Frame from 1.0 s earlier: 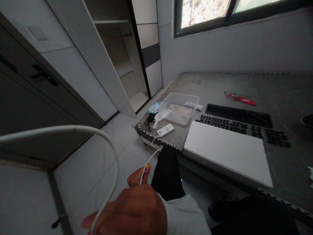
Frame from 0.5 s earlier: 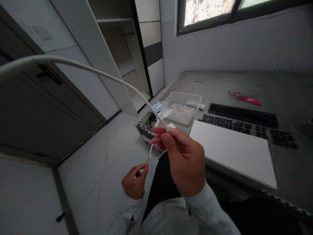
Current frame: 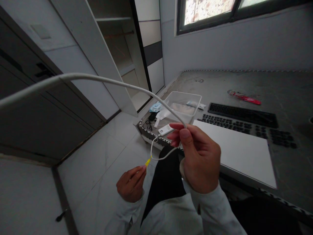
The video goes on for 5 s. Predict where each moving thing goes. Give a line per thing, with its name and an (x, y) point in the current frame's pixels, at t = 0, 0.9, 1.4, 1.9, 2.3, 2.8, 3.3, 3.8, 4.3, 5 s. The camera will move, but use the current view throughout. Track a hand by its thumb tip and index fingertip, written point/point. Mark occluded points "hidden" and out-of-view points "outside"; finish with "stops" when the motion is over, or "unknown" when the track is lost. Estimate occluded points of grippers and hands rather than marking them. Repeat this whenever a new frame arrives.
white cable with yellow tag: (175, 116) (141, 143) (121, 166) (147, 174) (153, 181) (151, 189) (151, 187) (152, 185) stops
right hand: (181, 129)/(171, 125) (142, 157)/(135, 153) (123, 184)/(117, 183) (149, 189)/(140, 189) (159, 198)/(149, 198) (156, 208)/(146, 205) (157, 202)/(148, 202) (159, 200)/(150, 201) stops

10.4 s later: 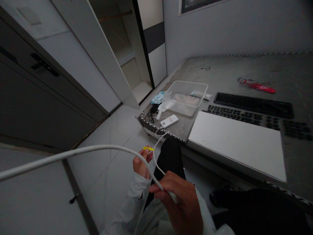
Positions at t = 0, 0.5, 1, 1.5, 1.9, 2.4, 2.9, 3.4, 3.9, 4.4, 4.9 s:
white cable with yellow tag: (154, 177) (153, 177) (153, 177) (154, 177) (153, 177) (153, 177) (153, 177) (142, 182) (135, 188) (165, 165) (164, 164)
left hand: (149, 148)/(148, 147) (149, 148)/(148, 147) (148, 149)/(148, 147) (148, 147)/(148, 147) (148, 149)/(148, 148) (150, 150)/(148, 147) (152, 150)/(144, 145) (157, 155)/(156, 155) (153, 151)/(158, 154) (158, 160)/(159, 162) (144, 161)/(143, 160)
right hand: (159, 192)/(149, 193) (158, 194)/(150, 193) (159, 194)/(150, 193) (158, 194)/(149, 193) (159, 195)/(149, 192) (159, 194)/(150, 193) (158, 192)/(150, 194) (148, 203)/(140, 201) (140, 214)/(132, 207) (170, 178)/(162, 178) (171, 173)/(164, 171)

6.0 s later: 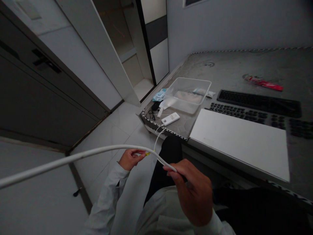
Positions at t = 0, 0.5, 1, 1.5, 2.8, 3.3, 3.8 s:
white cable with yellow tag: (164, 163) (145, 175) stops
left hand: (146, 155)/(145, 153) (138, 154)/(140, 152) stops
right hand: (172, 171)/(165, 171) (155, 190)/(148, 189) stops

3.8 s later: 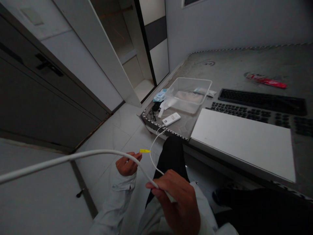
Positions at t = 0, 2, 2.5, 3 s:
white cable with yellow tag: (147, 176) (145, 167) (137, 163) (137, 163)
left hand: (139, 155)/(140, 153) (142, 150)/(139, 145) unknown
right hand: (156, 192)/(148, 191) (149, 192)/(146, 171) (163, 181)/(156, 164) (132, 197)/(130, 182)

